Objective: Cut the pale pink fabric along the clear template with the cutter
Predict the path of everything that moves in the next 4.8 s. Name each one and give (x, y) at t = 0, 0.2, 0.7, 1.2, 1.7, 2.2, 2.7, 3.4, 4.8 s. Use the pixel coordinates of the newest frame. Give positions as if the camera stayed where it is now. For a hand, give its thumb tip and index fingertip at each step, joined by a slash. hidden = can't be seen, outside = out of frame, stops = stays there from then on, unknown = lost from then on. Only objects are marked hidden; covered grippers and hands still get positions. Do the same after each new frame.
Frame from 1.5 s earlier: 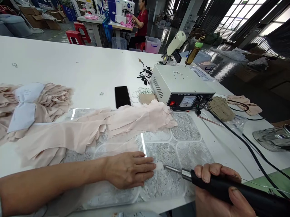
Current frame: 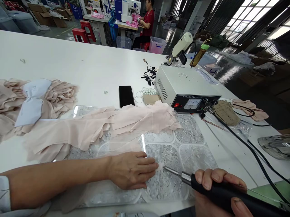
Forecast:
black handheld cutter with metal tip: (230, 197) (230, 194) (237, 198) (238, 199) (238, 201) (240, 202) (240, 201) (238, 200) (235, 195)
right hand: (236, 195)/(228, 181) (233, 193)/(227, 180) (240, 199)/(233, 183) (240, 198)/(233, 184) (243, 200)/(233, 185) (243, 202)/(233, 185) (244, 202)/(234, 186) (238, 199)/(230, 185) (233, 194)/(227, 182)

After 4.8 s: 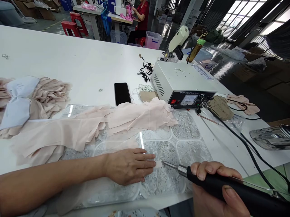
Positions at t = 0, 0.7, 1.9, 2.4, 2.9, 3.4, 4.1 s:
black handheld cutter with metal tip: (229, 188) (232, 196) (242, 196) (240, 193) (236, 193) (224, 191) (222, 191)
left hand: (145, 180)/(153, 172) (146, 181)/(154, 172) (140, 175)/(149, 168) stops
right hand: (227, 187)/(222, 176) (230, 194)/(225, 181) (226, 184)/(223, 175) (227, 185)/(224, 176) (226, 185)/(223, 176) (221, 187)/(217, 176) (208, 179)/(206, 173)

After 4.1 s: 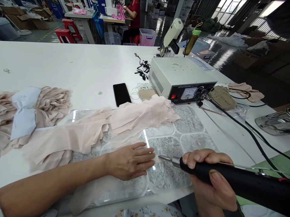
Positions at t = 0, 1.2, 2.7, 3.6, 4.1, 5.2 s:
black handheld cutter with metal tip: (227, 180) (236, 188) (266, 166) (277, 164) (257, 159) (245, 159)
sheer pale pink fabric piece: (102, 183) (100, 185) (122, 164) (122, 159) (123, 161) (125, 161)
left hand: (147, 174)/(155, 164) (148, 175)/(157, 163) (152, 161)/(159, 163) (149, 160)/(151, 156) (148, 160)/(148, 157) (147, 160)/(149, 160)
right hand: (213, 169)/(211, 163) (224, 178)/(222, 171) (233, 153)/(230, 147) (236, 151)/(231, 144) (231, 150)/(227, 143) (231, 153)/(226, 143)

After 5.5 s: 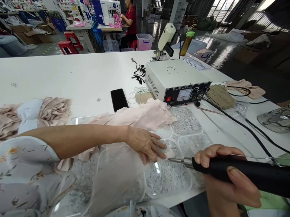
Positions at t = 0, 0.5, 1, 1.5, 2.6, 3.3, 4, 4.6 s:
black handheld cutter with metal tip: (237, 171) (231, 172) (231, 171) (231, 173) (247, 169) (232, 167) (224, 176) (219, 175)
left hand: (145, 164)/(146, 164) (148, 165)/(148, 163) (148, 165)/(148, 164) (149, 165)/(147, 164) (152, 164)/(147, 163) (151, 164)/(145, 163) (153, 166)/(145, 162) (153, 168)/(146, 162)
right hand: (230, 167)/(223, 154) (220, 168)/(213, 156) (213, 165)/(209, 158) (224, 169)/(219, 158) (224, 160)/(220, 151) (222, 161)/(218, 150) (224, 177)/(215, 162) (216, 175)/(208, 161)

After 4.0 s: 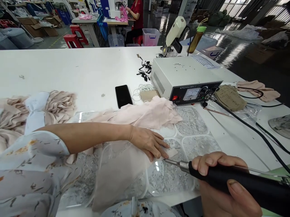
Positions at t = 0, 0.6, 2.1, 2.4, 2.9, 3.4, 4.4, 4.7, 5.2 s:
black handheld cutter with metal tip: (234, 181) (228, 179) (216, 183) (216, 184) (262, 214) outside (264, 199) (261, 195) (254, 191)
sheer pale pink fabric piece: (124, 165) (124, 165) (122, 167) (123, 167) (121, 175) (141, 176) (147, 183) stops
left hand: (156, 164)/(148, 160) (156, 166)/(149, 159) (156, 169)/(148, 159) (153, 163)/(147, 160) (158, 161)/(160, 156) (150, 180)/(156, 165) (152, 171)/(162, 170) (151, 169)/(158, 171) (154, 169)/(157, 169)
right hand: (233, 182)/(224, 165) (225, 178)/(217, 163) (211, 180)/(204, 170) (207, 179)/(202, 171) (271, 215)/(258, 197) outside/(270, 203) (234, 181)/(227, 170) (232, 179)/(224, 168) (236, 178)/(227, 167)

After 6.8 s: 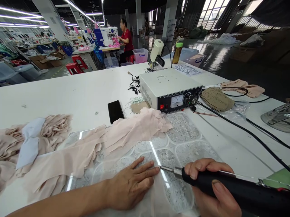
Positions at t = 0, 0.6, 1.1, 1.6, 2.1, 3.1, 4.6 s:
black handheld cutter with metal tip: (229, 188) (239, 193) (261, 212) (259, 207) (248, 198) (256, 210) outside
sheer pale pink fabric piece: (140, 201) (142, 204) (144, 203) (143, 203) (143, 202) (142, 204) (128, 182)
left hand: (146, 187)/(151, 186) (145, 186)/(153, 182) (144, 186)/(160, 178) (144, 187)/(160, 180) (144, 187)/(161, 180) (145, 189)/(161, 182) (151, 203)/(159, 185)
right hand: (215, 177)/(212, 173) (221, 181)/(217, 174) (229, 196)/(221, 186) (237, 192)/(230, 184) (222, 185)/(219, 176) (228, 195)/(223, 190) outside/(229, 205)

